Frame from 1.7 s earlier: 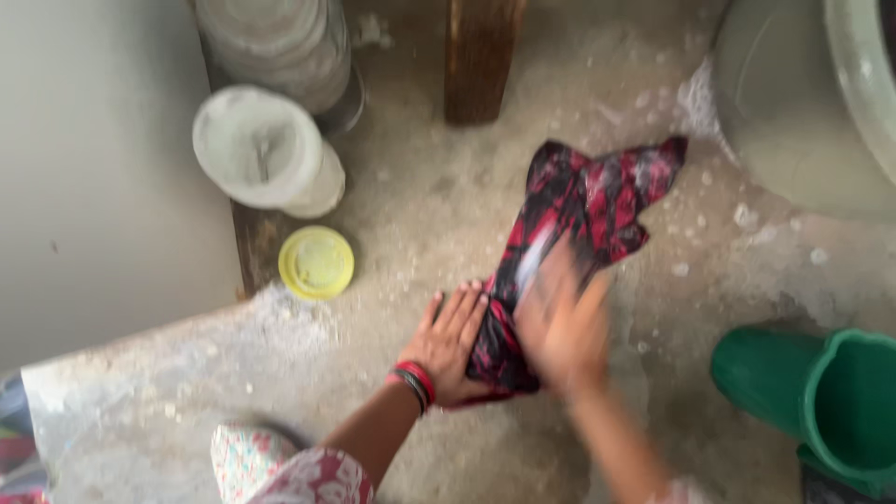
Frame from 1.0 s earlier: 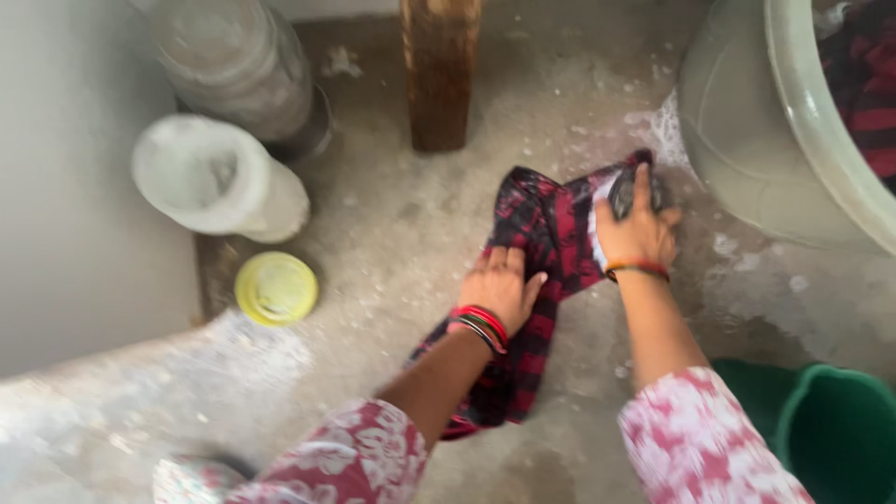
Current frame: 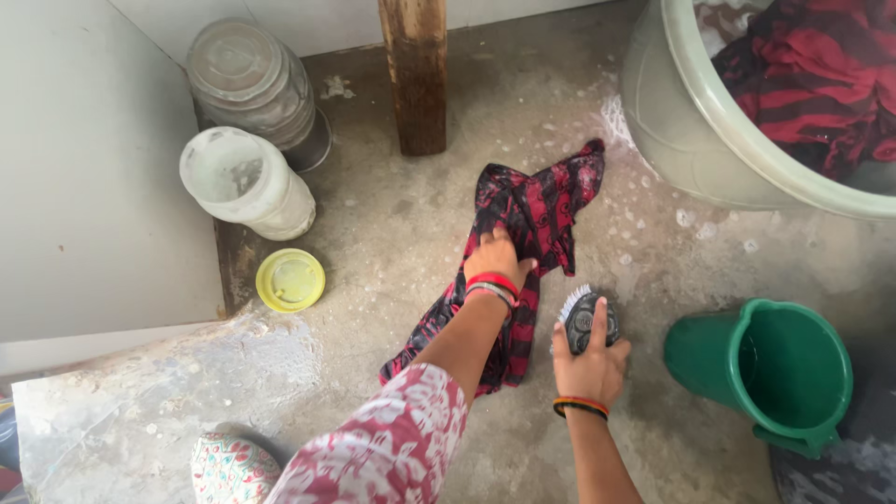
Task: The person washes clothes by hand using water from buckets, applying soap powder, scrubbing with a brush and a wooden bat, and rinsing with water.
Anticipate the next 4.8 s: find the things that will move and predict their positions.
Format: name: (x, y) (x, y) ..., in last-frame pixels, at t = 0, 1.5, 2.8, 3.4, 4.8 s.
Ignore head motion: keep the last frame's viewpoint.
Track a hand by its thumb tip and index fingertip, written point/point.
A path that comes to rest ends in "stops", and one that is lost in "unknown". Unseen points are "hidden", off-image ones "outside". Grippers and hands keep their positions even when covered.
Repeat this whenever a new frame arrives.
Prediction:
red and black patterned garment: (521, 245) (512, 260) (515, 232) (501, 269) (513, 256)
dark scrub brush with white bristles: (588, 322) (619, 281) (506, 254) (521, 166) (583, 207)
left hand: (533, 265)/(497, 239) (473, 363)/(449, 351) (484, 363)/(464, 296) (482, 356)/(463, 294) (488, 354)/(471, 288)
right hand: (556, 327)/(604, 299) (617, 265)/(654, 246) (489, 272)/(517, 229) (492, 183)/(520, 149) (554, 214)/(597, 192)

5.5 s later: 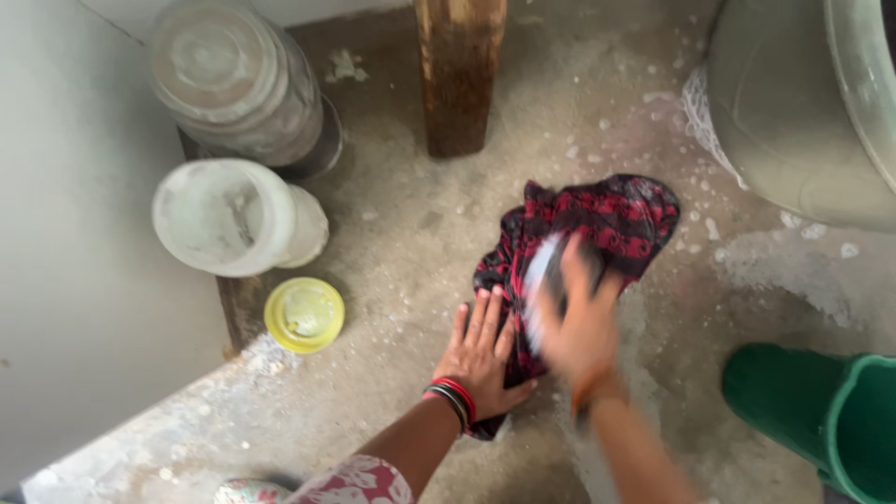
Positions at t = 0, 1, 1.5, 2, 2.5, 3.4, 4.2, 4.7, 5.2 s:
red and black patterned garment: (567, 238) (557, 272) (555, 274) (560, 270) (590, 294) (551, 306) (568, 274) (563, 266) (556, 273)
dark scrub brush with white bristles: (563, 283) (651, 191) (651, 197) (674, 189) (644, 396) (553, 382) (554, 369) (559, 377) (584, 340)
left hand: (533, 392)/(507, 310) (537, 387)/(509, 311) (532, 384)/(506, 311) (536, 384)/(506, 307) (735, 257)/(685, 223) (493, 421)/(485, 313) (525, 396)/(495, 287) (525, 397)/(494, 291) (519, 385)/(496, 293)
right hand: (540, 293)/(577, 238) (617, 192)/(674, 149) (613, 208)/(663, 166) (637, 183)/(698, 151) (633, 370)/(680, 339) (519, 392)/(560, 338) (548, 360)/(600, 309) (533, 399)/(555, 342) (563, 367)/(586, 309)

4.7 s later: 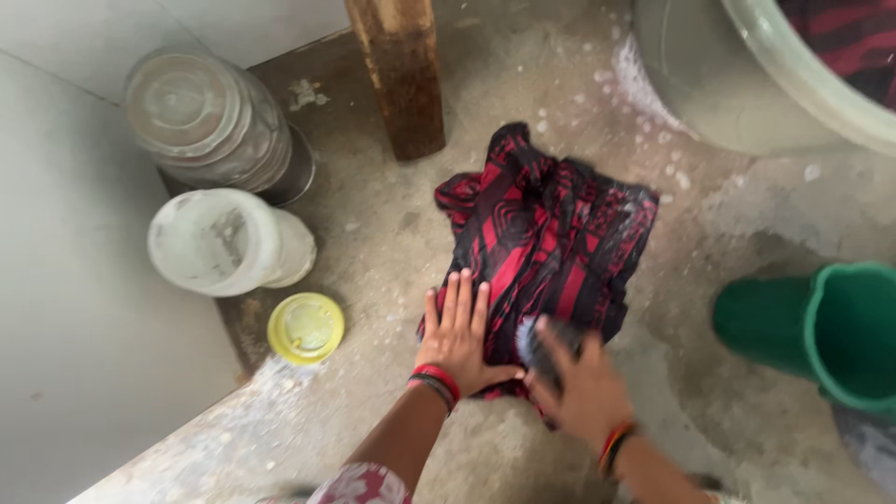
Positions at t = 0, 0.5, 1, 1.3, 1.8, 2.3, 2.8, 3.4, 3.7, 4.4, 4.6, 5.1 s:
red and black patterned garment: (539, 252) (535, 259) (541, 270) (550, 287) (686, 344) (577, 219) (550, 200) (548, 417) stops
dark scrub brush with white bristles: (549, 353) (567, 316) (593, 290) (641, 301) (674, 401) stops
wooden washing bat: (400, 70) (400, 70) (400, 70) (400, 70) (400, 70) (400, 70) outside (655, 146) (766, 429) (565, 371) (592, 381) hidden
left hand: (522, 377)/(479, 283) (515, 367)/(480, 285) (508, 343)/(484, 284) (492, 309)/(462, 261) (713, 267)/(714, 252) (460, 175)/(417, 106) outside (627, 171)/(638, 71) (654, 324)/(755, 261) (614, 372)/(742, 285) (528, 281)/(578, 197) (430, 271)/(429, 227)
right hand: (530, 379)/(541, 322) (553, 345)/(566, 288) (581, 319)/(601, 260) (616, 294)/(667, 257) (606, 333)/(718, 255) (556, 281)/(617, 235) (609, 198)/(617, 187) unknown

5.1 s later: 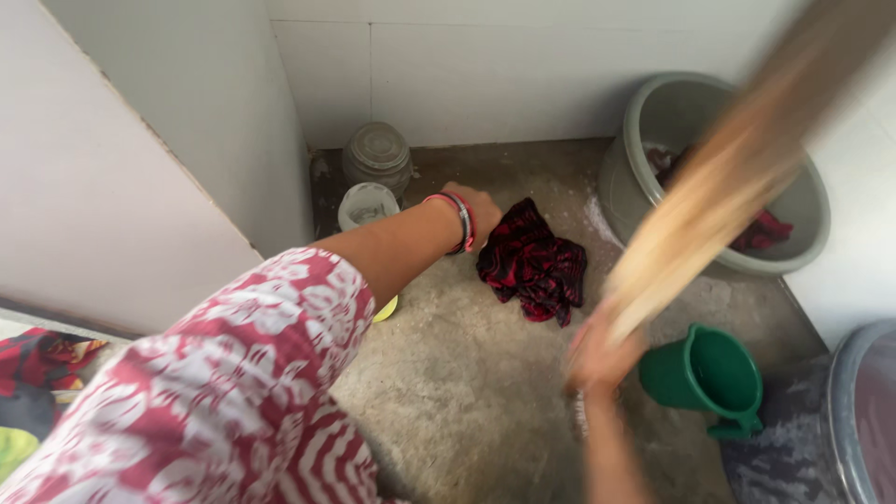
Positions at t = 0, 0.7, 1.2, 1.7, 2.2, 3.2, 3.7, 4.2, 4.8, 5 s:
red and black patterned garment: (532, 263) (532, 263) (532, 263) (532, 263) (532, 257) (552, 284) stops
wooden washing bat: (721, 189) (762, 162) (599, 232) (548, 317) (610, 325) (546, 306) (792, 169) (599, 267) (540, 338) (614, 241)
left hand: (479, 244)/(480, 229) (467, 253)/(472, 241) (470, 259)/(474, 249) (471, 279)/(476, 272) (512, 259)/(490, 253) (507, 193)/(500, 192) (527, 193)/(517, 188) (510, 211)/(498, 201) (504, 219)/(493, 207) (516, 222)/(502, 210)
right hand: (608, 296)/(592, 321) (659, 255)/(650, 268) (576, 338)/(570, 349) (531, 393)/(534, 417) (594, 431)/(600, 441) (537, 394)/(549, 417) (690, 275)/(690, 279) (593, 370)/(600, 390) (526, 423)/(547, 445) (590, 360)/(589, 372)

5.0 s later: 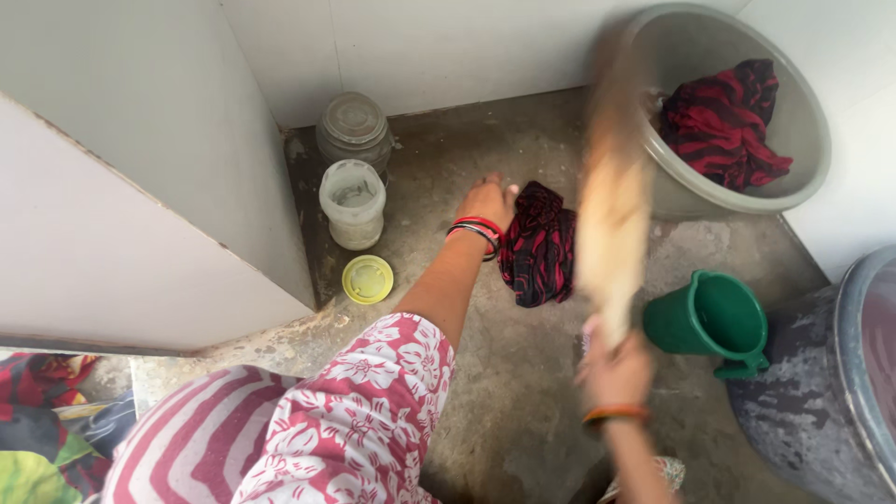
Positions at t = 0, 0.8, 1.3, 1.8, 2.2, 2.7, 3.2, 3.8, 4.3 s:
wooden washing bat: (616, 203) (639, 194) (560, 292) (792, 132) (550, 293) (582, 166) (461, 30) (502, 23) (508, 66)
green plastic mug: (710, 319) (710, 319) (710, 319) (710, 319) (710, 319) (710, 319) (710, 319) (697, 328) (635, 258)
left hand: (512, 187)/(497, 175) (508, 195)/(495, 179) (495, 203)/(483, 181) (511, 200)/(499, 178) (502, 228)/(497, 199) (574, 196)/(566, 160) (474, 28)/(441, 11) (487, 66)/(439, 9) (564, 283)/(562, 250)
right hand: (594, 326)/(593, 338) (612, 322)/(613, 337) (549, 379)/(565, 394) (677, 224)/(681, 231) (552, 390)/(573, 407) (640, 162)/(631, 189) (688, 194)/(683, 195) (719, 360)/(755, 354) (641, 255)/(659, 244)

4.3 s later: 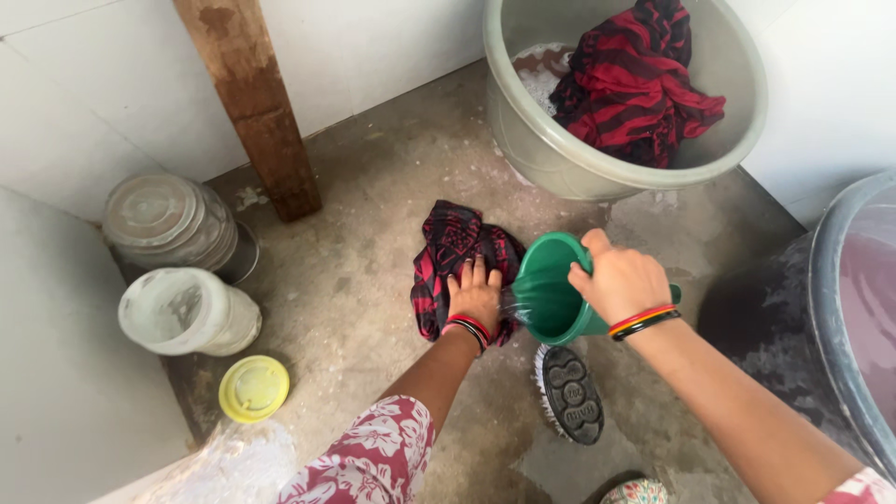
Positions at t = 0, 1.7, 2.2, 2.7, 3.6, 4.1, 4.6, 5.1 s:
red and black patterned garment: (462, 266) (524, 302) (510, 293) (490, 313) (441, 301) (452, 301) (507, 297) (473, 328)
green plastic mug: (567, 290) hidden hidden hidden (594, 324) (595, 318) (648, 288) (588, 335)
left hand: (507, 308)/(495, 269) (492, 288)/(475, 264) (494, 301)/(465, 261) (440, 318)/(414, 293) (487, 335)/(472, 310) (490, 349)/(461, 313) (484, 276)/(491, 273) (488, 324)/(476, 298)

